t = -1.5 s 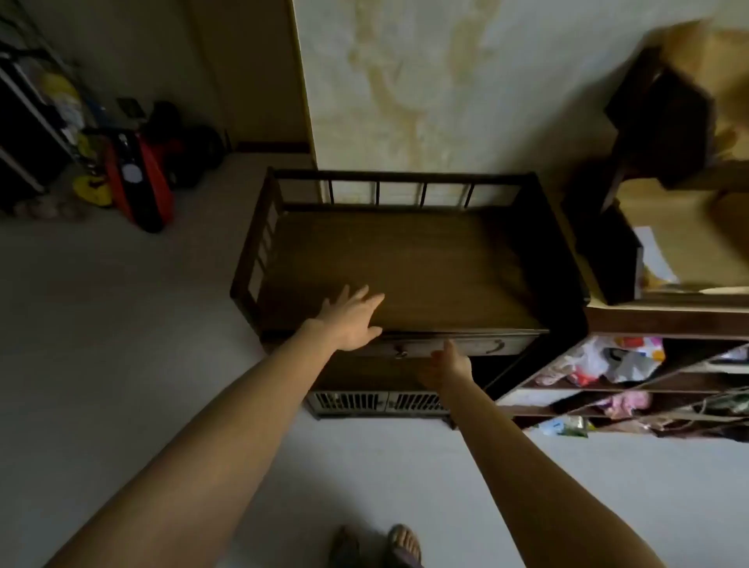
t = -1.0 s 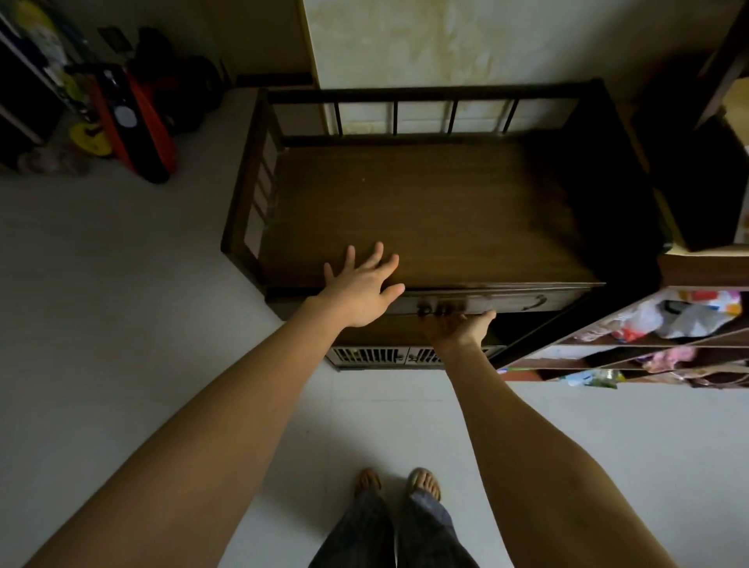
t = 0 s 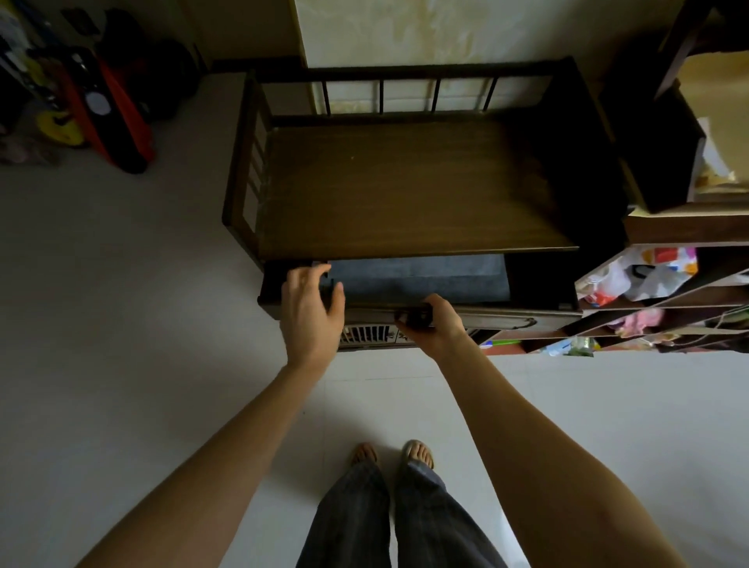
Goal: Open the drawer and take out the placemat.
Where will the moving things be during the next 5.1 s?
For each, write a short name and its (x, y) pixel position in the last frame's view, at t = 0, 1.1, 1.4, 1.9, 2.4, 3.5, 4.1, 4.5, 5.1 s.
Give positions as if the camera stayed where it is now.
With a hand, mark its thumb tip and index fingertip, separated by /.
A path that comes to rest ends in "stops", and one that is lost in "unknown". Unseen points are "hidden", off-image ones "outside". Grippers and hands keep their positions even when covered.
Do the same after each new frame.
dark wooden drawer: (419, 293) (423, 315) (419, 321) stops
stack of blue and brown placemats: (415, 281) (415, 281) (415, 281) (427, 291) (432, 282) (447, 288) (413, 313) (482, 363) hidden
left hand: (340, 282)/(326, 264) (355, 363)/(370, 377) (322, 291)/(328, 300) (348, 291)/(331, 294) (356, 277)/(345, 290) (354, 273)/(339, 292) (325, 313)/(296, 260) (400, 297)/(386, 275) outside/(690, 354)
right hand: (414, 299)/(418, 302) (436, 357)/(425, 373) (519, 299)/(516, 306) (477, 289)/(499, 296) (475, 280)/(493, 292) (416, 351)/(425, 275) (438, 306)/(447, 296) (477, 288)/(502, 287) outside

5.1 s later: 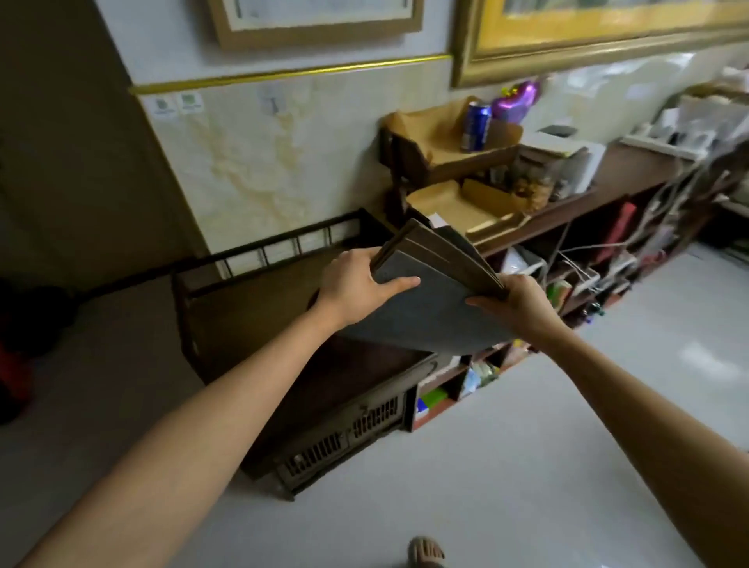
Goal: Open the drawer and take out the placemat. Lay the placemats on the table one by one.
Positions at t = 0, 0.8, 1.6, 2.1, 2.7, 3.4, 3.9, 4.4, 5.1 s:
stack of blue and brown placemats: (431, 295) hidden hidden hidden hidden hidden hidden hidden outside

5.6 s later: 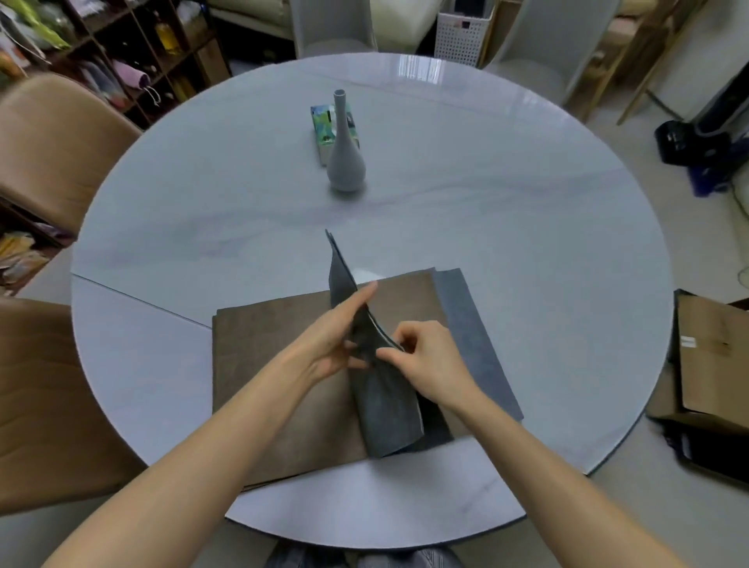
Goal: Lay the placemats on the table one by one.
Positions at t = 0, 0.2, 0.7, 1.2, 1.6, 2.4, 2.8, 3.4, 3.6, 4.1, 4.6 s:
blue-gray placemat: (377, 357) (356, 361) (322, 374) (360, 373) (463, 354) (746, 329) (654, 261) (631, 258) (623, 261) (600, 256) (596, 252)
left hand: (377, 289)/(385, 319) (348, 295)/(352, 314) (286, 347)/(291, 337) (258, 346)/(259, 342) (384, 299)/(381, 294) (640, 291)/(621, 284) (576, 259)/(563, 255) (590, 315)/(572, 321) (601, 341)/(595, 346) (615, 355)/(606, 371) (626, 367)/(624, 380)
right hand: (377, 351)/(398, 363) (333, 351)/(372, 359) (368, 312)/(378, 343) (484, 389)/(480, 379) (617, 388)/(603, 381) outside outside/(732, 224) (677, 183)/(663, 188) (666, 189)/(654, 193) (643, 245)/(615, 235) (663, 266)/(649, 269)

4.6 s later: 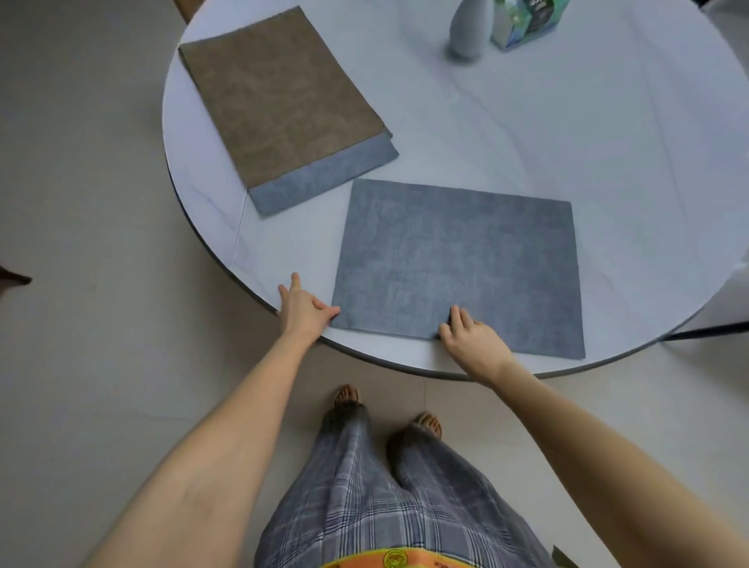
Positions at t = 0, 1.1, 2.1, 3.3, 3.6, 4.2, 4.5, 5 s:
left hand: (336, 308)/(326, 313) (330, 321)/(291, 288) (512, 358)/(509, 300) (468, 228)/(464, 205) (504, 220)/(510, 198) (437, 215)/(421, 189) (414, 218)/(399, 190) (373, 310)/(369, 273)
right hand: (487, 363)/(474, 345) (461, 352)/(444, 325) (576, 342)/(584, 357) (521, 242)/(536, 218) (525, 224)/(546, 205) (538, 221)/(566, 205) (429, 263)/(437, 236) (406, 285)/(428, 256)

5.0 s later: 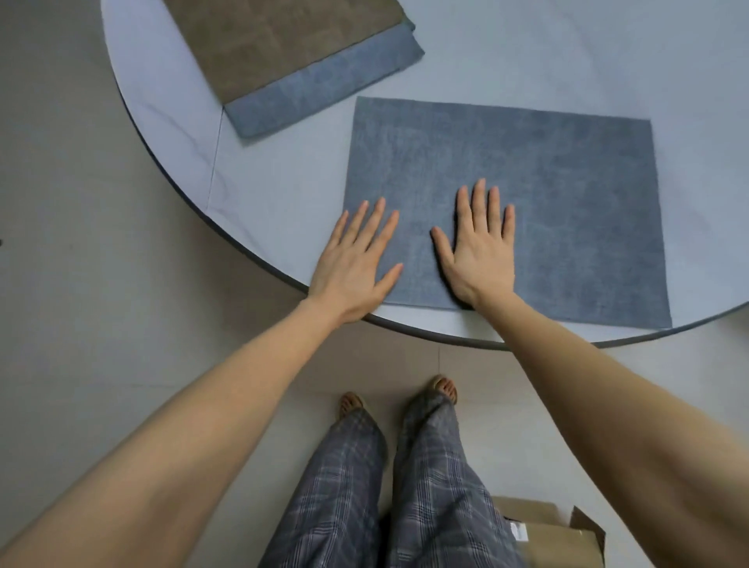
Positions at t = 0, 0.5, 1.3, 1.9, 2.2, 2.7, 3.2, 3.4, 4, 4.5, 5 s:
brown placemat: (287, 33) (287, 33) outside outside (315, 35) (310, 61) (370, 44) (486, 50) outside outside outside
left hand: (396, 265)/(389, 216) (287, 178)/(293, 163) (276, 81)/(254, 32) (300, 4)/(295, 33) (344, 13)/(339, 52) (232, 22)/outside outside outside outside outside outside
right hand: (438, 231)/(466, 192) (462, 209)/(470, 198) (310, 60)/(297, 11) outside (420, 48)/(408, 36) (383, 50)/(384, 35) (451, 19)/(457, 10) (595, 35)/(597, 17) outside outside outside

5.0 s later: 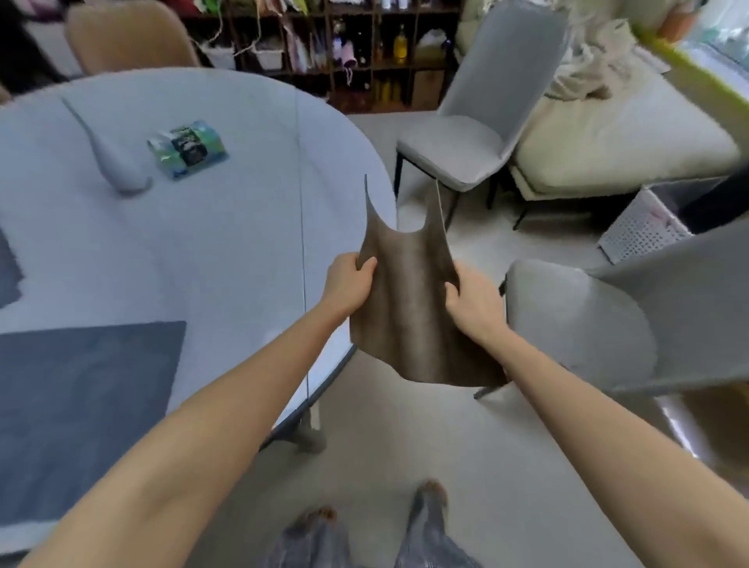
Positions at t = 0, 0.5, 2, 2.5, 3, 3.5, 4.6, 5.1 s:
brown placemat: (412, 305) (290, 283) (295, 267) (297, 270) (299, 275) stops
left hand: (372, 257)/(378, 269) (220, 300)/(231, 298) (267, 375)/(263, 376) (275, 381)/(273, 389) (276, 388)/(276, 396) (278, 388)/(278, 396) (386, 266)/(335, 254) (384, 265)/(335, 254)
right hand: (451, 282)/(446, 265) (316, 237)/(311, 233) (337, 323)/(297, 304) (340, 314)/(319, 319) (345, 318)/(328, 325) (346, 320)/(332, 326) (376, 224)/(387, 221) (380, 232)/(384, 227)

